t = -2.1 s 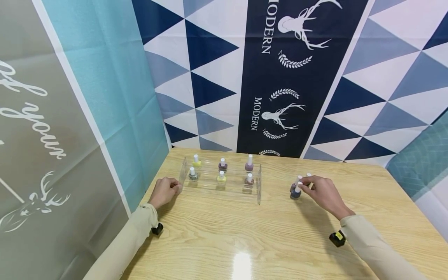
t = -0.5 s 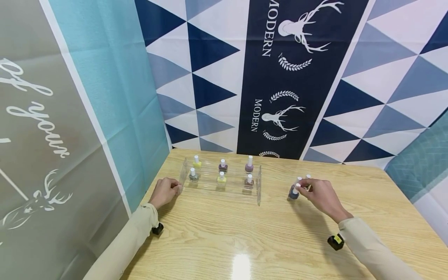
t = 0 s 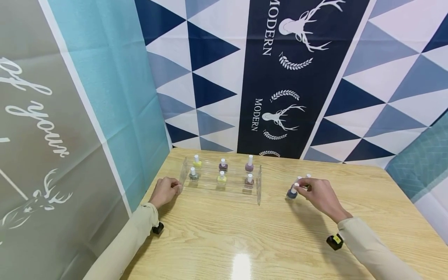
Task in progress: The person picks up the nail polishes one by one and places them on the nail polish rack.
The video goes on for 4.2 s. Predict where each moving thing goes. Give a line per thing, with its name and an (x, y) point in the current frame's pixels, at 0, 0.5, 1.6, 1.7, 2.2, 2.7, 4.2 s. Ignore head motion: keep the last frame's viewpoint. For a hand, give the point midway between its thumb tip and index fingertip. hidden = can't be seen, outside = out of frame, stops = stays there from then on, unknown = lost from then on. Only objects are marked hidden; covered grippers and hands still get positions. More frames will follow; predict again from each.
dark blue nail polish bottle: (293, 192) (290, 190) (283, 186) (281, 186) (278, 186) (272, 184) (250, 184)
right hand: (303, 187) (300, 185) (292, 181) (291, 181) (288, 181) (282, 179) (260, 180)

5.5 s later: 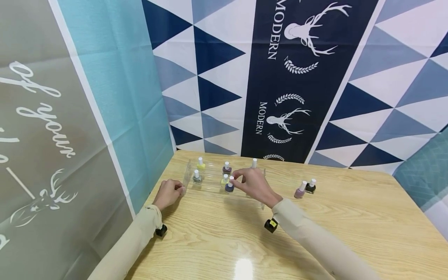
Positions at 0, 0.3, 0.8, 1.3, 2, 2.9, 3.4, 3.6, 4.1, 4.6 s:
dark blue nail polish bottle: (230, 185) (223, 184) (217, 184) (211, 184) (202, 185) (196, 187) stops
right hand: (238, 181) (231, 180) (224, 180) (217, 180) (208, 181) (202, 182) (200, 181) (199, 182) (198, 183) (208, 180)

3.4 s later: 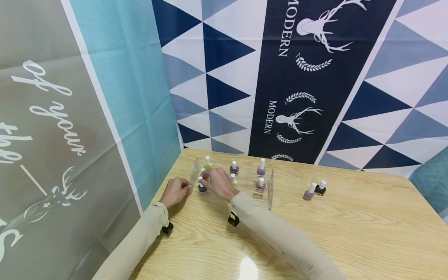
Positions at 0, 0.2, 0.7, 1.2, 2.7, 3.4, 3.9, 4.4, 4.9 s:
right hand: (207, 180) (206, 181) (205, 182) (215, 179) (291, 172) (316, 179) (321, 185) stops

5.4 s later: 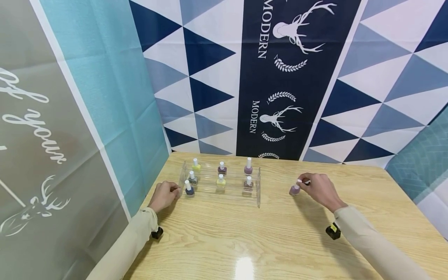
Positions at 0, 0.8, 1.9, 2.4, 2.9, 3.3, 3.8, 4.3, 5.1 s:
mauve nail polish bottle: (295, 188) (294, 189) (288, 188) (284, 188) (280, 188) (278, 189) (272, 190) (268, 189) (256, 188)
right hand: (306, 183) (304, 184) (298, 183) (295, 183) (291, 183) (289, 184) (283, 185) (278, 183) (266, 182)

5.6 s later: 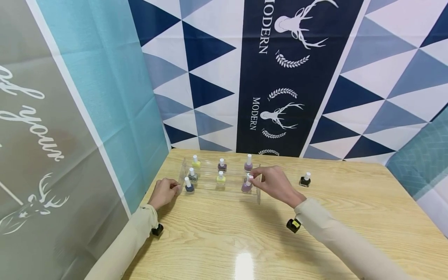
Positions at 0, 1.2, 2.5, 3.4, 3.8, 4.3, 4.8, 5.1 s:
mauve nail polish bottle: (246, 185) (231, 186) (223, 188) (221, 189) stops
right hand: (257, 179) (240, 181) (231, 182) (228, 184) (227, 185) (230, 182) (244, 177) (254, 173)

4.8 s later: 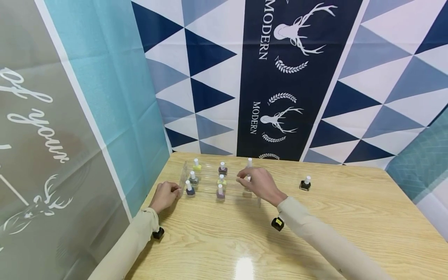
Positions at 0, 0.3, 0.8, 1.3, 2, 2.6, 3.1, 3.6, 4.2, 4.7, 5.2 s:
right hand: (245, 179) (254, 176) (272, 174) (293, 175) (313, 175) (314, 177) (315, 178) (314, 179) (315, 179) (312, 180) (308, 181)

